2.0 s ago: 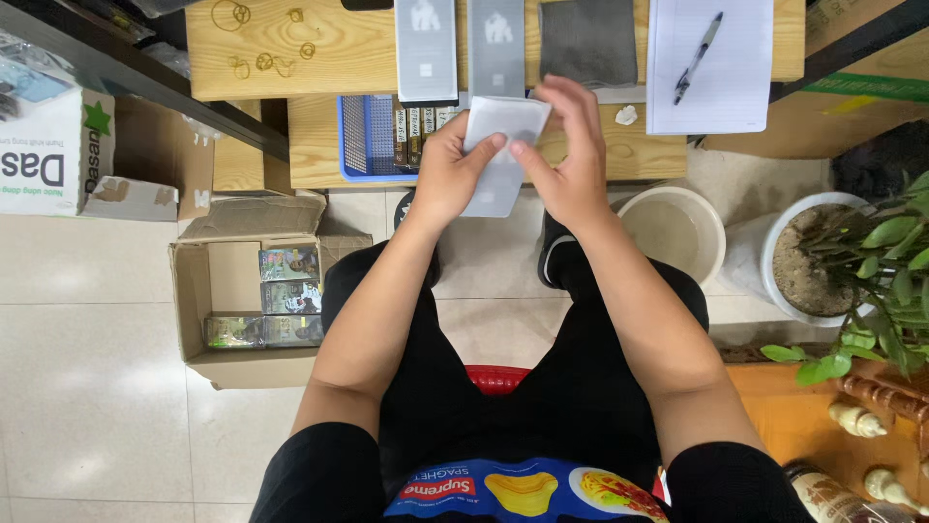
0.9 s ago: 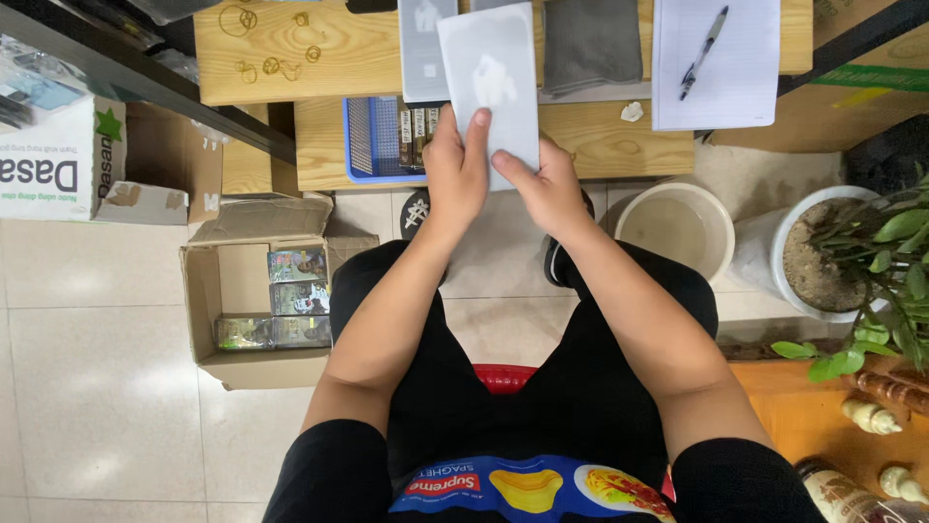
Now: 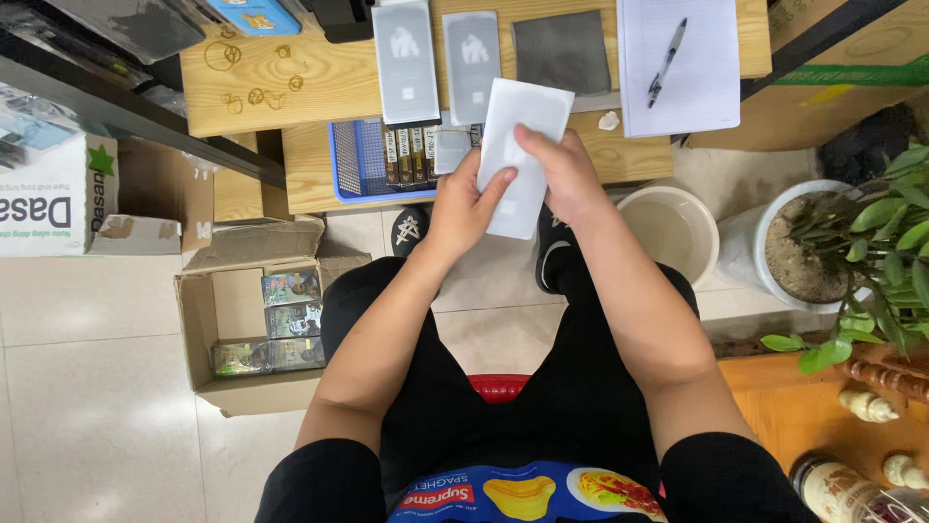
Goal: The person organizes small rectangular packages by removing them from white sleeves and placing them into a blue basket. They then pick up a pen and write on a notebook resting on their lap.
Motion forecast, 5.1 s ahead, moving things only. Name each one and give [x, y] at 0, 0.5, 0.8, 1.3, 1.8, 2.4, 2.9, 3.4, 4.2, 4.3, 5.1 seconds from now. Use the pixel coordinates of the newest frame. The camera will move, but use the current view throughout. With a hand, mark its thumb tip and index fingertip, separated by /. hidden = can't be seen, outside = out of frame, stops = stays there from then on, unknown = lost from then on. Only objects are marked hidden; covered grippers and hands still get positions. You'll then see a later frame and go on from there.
screen protector in white sleeve: [518, 157] [533, 172] [526, 178] [445, 115] [452, 112] [400, 60] [406, 63] stops
left hand: [516, 175]/[500, 180] [523, 190]/[523, 180] [516, 191]/[519, 195] [411, 123]/[415, 159] [399, 121]/[410, 151] [405, 84]/[397, 93] [411, 91]/[381, 96] [439, 106]/[395, 85] [470, 120]/[477, 136] [470, 122]/[478, 137] [475, 129]/[483, 143]
right hand: [510, 129]/[523, 136] [547, 115]/[547, 128] [568, 96]/[561, 102] [467, 187]/[464, 212] [472, 182]/[481, 209] [485, 169]/[487, 189] [482, 179]/[484, 192] [483, 178]/[485, 191] [531, 135]/[529, 149] [530, 135]/[528, 149] [525, 142]/[522, 152]

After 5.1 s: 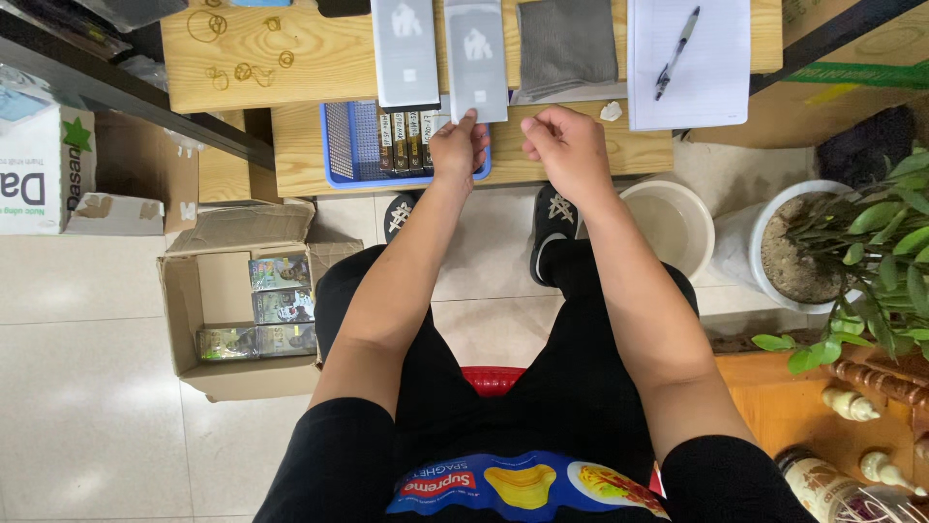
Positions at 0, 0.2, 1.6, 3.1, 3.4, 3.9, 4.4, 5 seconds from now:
white protector sleeve: [476, 62] [497, 85] [454, 166] [521, 261] [492, 281] [449, 219] [433, 202] [391, 182]
black glass screen protector: hidden hidden [449, 88] [561, 163] [508, 194] [489, 206] [471, 191] [424, 166]
left hand: [475, 115]/[482, 130] [489, 145]/[490, 149] [420, 149]/[497, 158] [497, 198]/[574, 210] [475, 185]/[544, 189] [467, 160]/[517, 166] [437, 160]/[486, 153] [376, 132]/[447, 119]
right hand: [528, 131]/[524, 141] [535, 114]/[546, 106] [464, 234]/[465, 234] [634, 110]/[589, 77] [557, 138]/[522, 115] [557, 141]/[507, 115] [496, 204]/[472, 144] [450, 285]/[414, 243]

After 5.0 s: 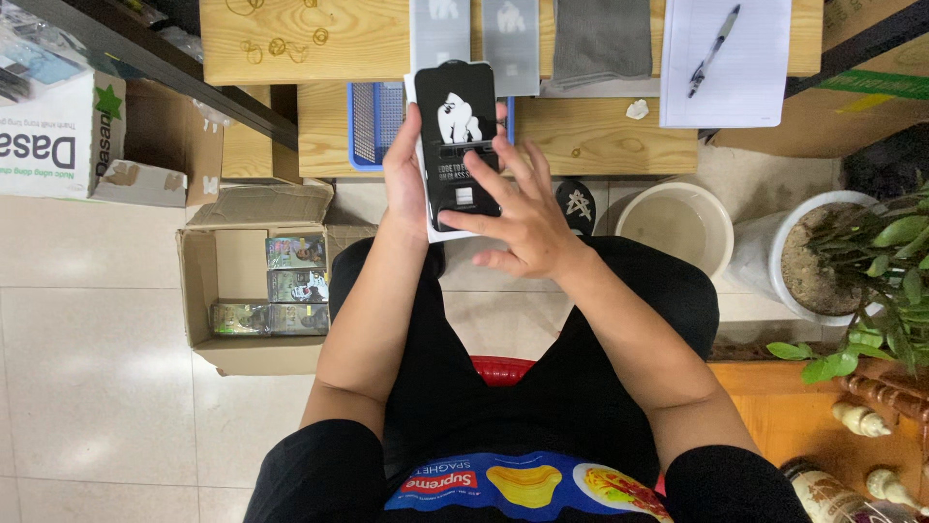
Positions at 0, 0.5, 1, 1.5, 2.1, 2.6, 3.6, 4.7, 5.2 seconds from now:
white protector sleeve: [422, 163] [466, 206] [462, 250] [472, 192] [452, 167] [503, 150] [469, 144] [423, 100] [416, 81]
black glass screen protector: [459, 147] [508, 190] [483, 163] [511, 192] [485, 164] [520, 204] [507, 191] [464, 167] [449, 153]
left hand: [414, 110]/[484, 102] [483, 151]/[543, 162] [442, 126]/[500, 125] [483, 148]/[543, 170] [444, 123]/[514, 127] [500, 160]/[552, 196] [467, 159]/[531, 170] [418, 115]/[472, 112] [394, 108]/[476, 95]
right hand: [476, 267]/[442, 224] [570, 175]/[552, 109] [490, 251]/[453, 199] [564, 185]/[543, 112] [481, 264]/[441, 217] [548, 208]/[509, 143] [556, 188]/[548, 114] [512, 223]/[500, 144] [506, 229]/[486, 156]

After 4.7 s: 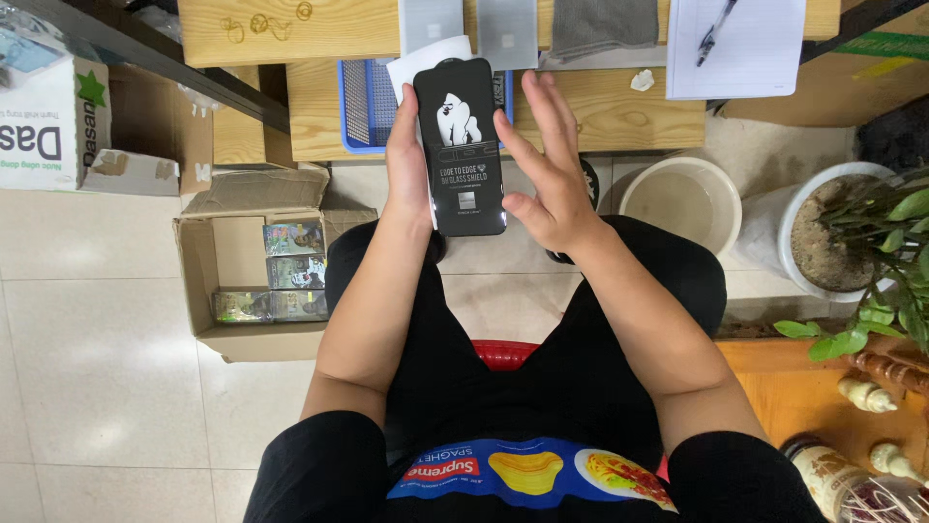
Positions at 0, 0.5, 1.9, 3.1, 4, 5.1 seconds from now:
white protector sleeve: [414, 76] [405, 54] [442, 176] [439, 182] [483, 170] [428, 118]
black glass screen protector: [460, 147] [443, 133] [415, 116] [414, 114] [508, 199] [566, 109]
left hand: [409, 92]/[467, 87] [383, 85]/[470, 68] [345, 91]/[379, 52] [342, 76]/[384, 41] [501, 142]/[529, 100] [410, 87]/[442, 72]
right hand: [510, 207]/[497, 122] [504, 213]/[482, 135] [504, 222]/[483, 157] [509, 228]/[481, 164] [532, 196]/[495, 147] [598, 131]/[561, 84]

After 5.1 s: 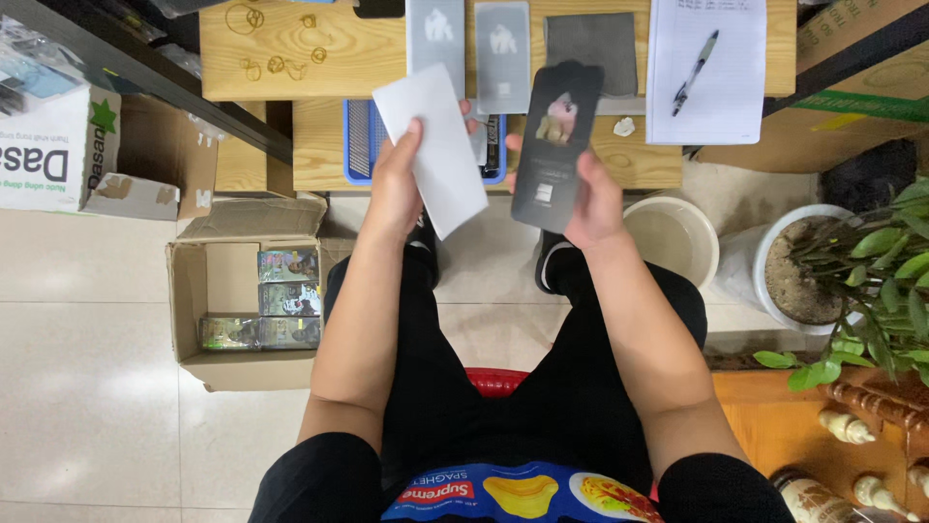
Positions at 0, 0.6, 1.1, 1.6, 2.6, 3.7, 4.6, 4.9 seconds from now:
white protector sleeve: [433, 150] [466, 153] [481, 151] [484, 159] [496, 164] [529, 155] [516, 182] [479, 158]
black glass screen protector: [557, 145] [578, 155] [568, 134] [579, 143] [568, 149] [603, 128] hidden hidden
left hand: [418, 122]/[446, 110] [463, 131]/[463, 153] [483, 130]/[466, 142] [485, 144]/[480, 166] [483, 148]/[476, 169] [504, 170]/[517, 156] [513, 162]/[512, 155] [455, 119]/[455, 121]
right hand: [587, 166]/[552, 124] [627, 182]/[560, 136] [618, 155]/[551, 118] [630, 164]/[555, 128] [610, 173]/[555, 127] [559, 153]/[673, 103] [522, 169]/[535, 133] [480, 231]/[470, 222]

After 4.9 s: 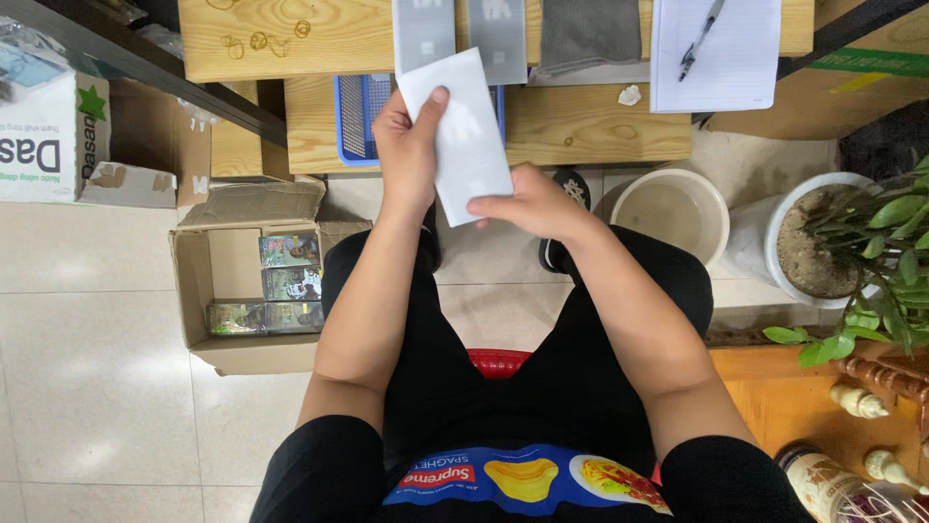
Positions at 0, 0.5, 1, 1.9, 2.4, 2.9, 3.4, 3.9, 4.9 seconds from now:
white protector sleeve: [456, 138] [489, 98] [565, 133] [417, 16] [423, 18] [424, 21] [400, 4] stops
screen protector in white sleeve: [498, 29] [498, 29] [498, 29] [498, 29] [498, 29] [498, 29] [497, 28] [439, 265] [421, 479]
left hand: [441, 98]/[443, 100] [426, 109]/[445, 116] [528, 177]/[506, 181] [407, 24]/[396, 63] [412, 32]/[393, 54] [415, 38]/[394, 53] [389, 33]/[378, 32] [382, 218]/[470, 208] [395, 371]/[486, 348]
right hand: [473, 215]/[463, 205] [484, 185]/[474, 181] [619, 90]/[599, 110] [605, 88]/[580, 90] [570, 109]/[553, 110] [522, 104]/[520, 105] [504, 73]/[511, 94] [464, 296]/[467, 296] [453, 417]/[450, 408]

